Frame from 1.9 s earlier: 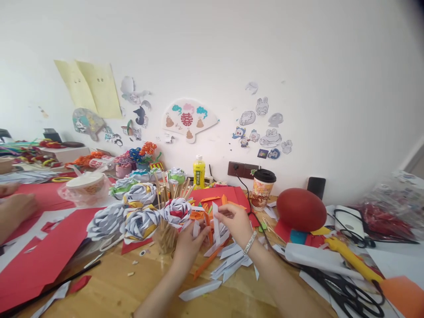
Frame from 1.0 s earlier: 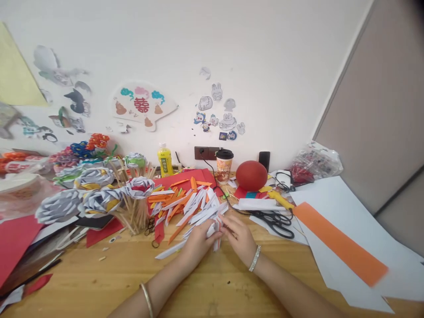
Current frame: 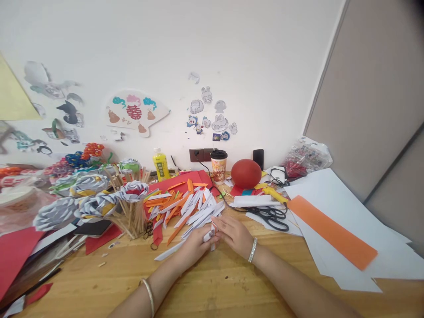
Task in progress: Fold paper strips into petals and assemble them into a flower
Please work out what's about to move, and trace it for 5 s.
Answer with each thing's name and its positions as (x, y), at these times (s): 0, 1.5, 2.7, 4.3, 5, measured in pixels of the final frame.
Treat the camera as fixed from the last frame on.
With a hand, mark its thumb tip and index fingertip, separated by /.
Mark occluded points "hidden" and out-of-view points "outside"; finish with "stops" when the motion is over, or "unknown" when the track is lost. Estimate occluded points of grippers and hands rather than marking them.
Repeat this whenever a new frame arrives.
bundle of folded white and orange paper strips: (211, 235) (211, 236) (211, 227) (216, 221) (216, 225)
left hand: (219, 237)/(215, 243) (209, 218)/(218, 233) (215, 226)/(218, 232) (215, 224)/(214, 236) (217, 229)/(222, 233)
right hand: (218, 232)/(208, 218) (214, 222)/(212, 221) (212, 227)/(210, 220) (220, 218)/(215, 206) (218, 221)/(214, 220)

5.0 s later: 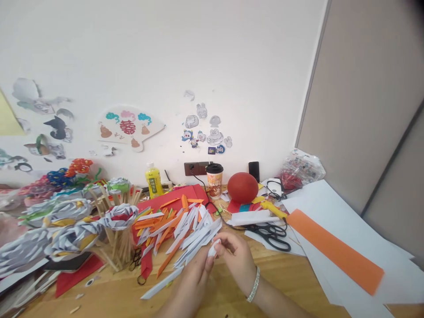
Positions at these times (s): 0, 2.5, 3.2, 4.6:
bundle of folded white and orange paper strips: (214, 250) (193, 229) (190, 240) (200, 245)
thin tying wire: hidden (232, 182) (196, 239) (205, 247)
left hand: (216, 256)/(221, 258) (195, 234)/(200, 244) (190, 234)/(189, 242) (201, 242)/(199, 253)
right hand: (216, 245)/(212, 244) (238, 189)/(235, 186) (195, 245)/(198, 248) (201, 245)/(206, 249)

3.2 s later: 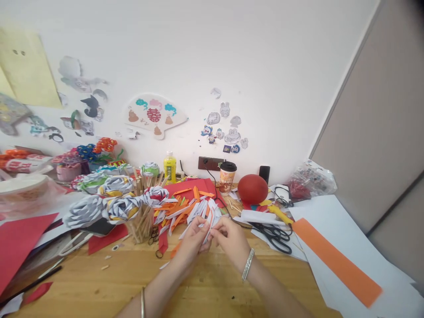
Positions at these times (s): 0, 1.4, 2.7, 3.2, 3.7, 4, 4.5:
bundle of folded white and orange paper strips: (207, 226) (215, 232) (213, 229) (216, 225) (218, 231) (223, 238) (218, 232)
thin tying wire: (213, 227) (218, 235) (210, 225) (214, 231) (217, 237) (221, 242) (216, 228)
left hand: (209, 221)/(205, 228) (218, 230)/(213, 239) (214, 233)/(210, 241) (216, 228)/(211, 237) (218, 230)/(211, 239) (221, 238)/(214, 246) (217, 240)/(213, 248)
right hand: (211, 231)/(214, 235) (215, 233)/(219, 237) (211, 226)/(215, 232) (215, 233)/(214, 242) (216, 240)/(216, 247) (222, 250)/(224, 252) unknown

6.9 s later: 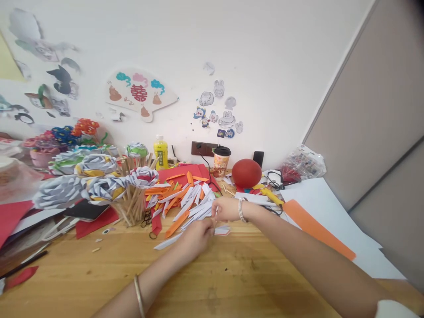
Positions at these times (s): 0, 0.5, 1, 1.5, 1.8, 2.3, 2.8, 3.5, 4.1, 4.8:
bundle of folded white and orange paper strips: (219, 230) (214, 210) (221, 224) (218, 209) (218, 219) (219, 211) (219, 215) (217, 220) (221, 217) (222, 215)
left hand: (211, 230)/(213, 237) (212, 210)/(207, 219) (218, 226)/(216, 231) (218, 215)/(215, 229) (217, 220)/(213, 236) (219, 215)/(215, 230) (218, 220)/(218, 233) (221, 213)/(219, 222) (224, 216)/(221, 228) (225, 220)/(221, 232)
right hand: (216, 220)/(214, 219) (218, 224)/(217, 227) (219, 225)/(217, 219) (219, 213)/(220, 218) (222, 221)/(216, 217) (218, 213)/(220, 222) (223, 216)/(224, 225) (221, 208)/(218, 209) (224, 207)/(215, 212) (225, 207)/(218, 213)

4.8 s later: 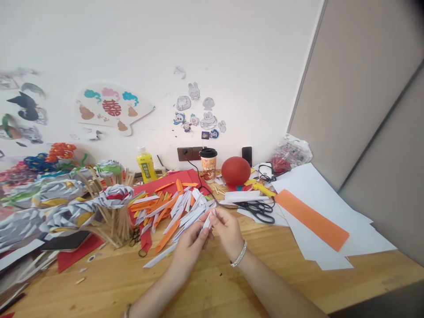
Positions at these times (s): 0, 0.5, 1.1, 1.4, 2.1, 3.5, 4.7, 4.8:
bundle of folded white and orange paper strips: (208, 222) (206, 224) (204, 225) (204, 225) (203, 227) (199, 220) (205, 218) (205, 219)
left hand: (211, 227)/(210, 239) (210, 227)/(206, 221) (206, 231)/(201, 208) (198, 231)/(205, 212) (199, 227)/(202, 228) (200, 223)/(196, 221) (199, 226)/(206, 221) (199, 227)/(206, 221)
right hand: (209, 213)/(204, 221) (209, 230)/(208, 200) (208, 228)/(207, 226) (209, 227)/(205, 224) (204, 228)/(205, 226) (203, 224)/(202, 211) (208, 219)/(203, 217) (208, 220)/(203, 217)

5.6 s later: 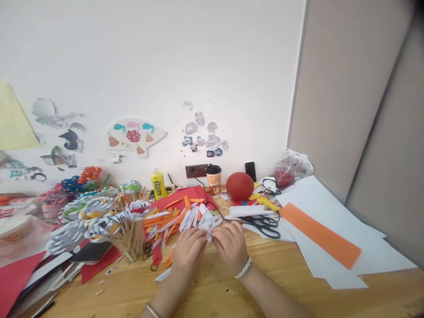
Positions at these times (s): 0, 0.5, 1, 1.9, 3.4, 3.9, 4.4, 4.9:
bundle of folded white and orange paper strips: (209, 233) (209, 246) (212, 259) (213, 265) (207, 254) (206, 252) (208, 244) (205, 253)
left hand: (203, 240)/(208, 240) (208, 242)/(206, 243) (211, 243)/(207, 245) (215, 254)/(207, 252) (210, 236)/(209, 242) (207, 238)/(205, 240) (204, 232)/(208, 235) unknown
right hand: (214, 234)/(211, 236) (210, 241)/(213, 240) (211, 249)/(215, 241) (213, 256)/(216, 248) (213, 245)/(207, 244) (211, 246)/(205, 249) (213, 238)/(209, 238) (209, 244)/(207, 243)

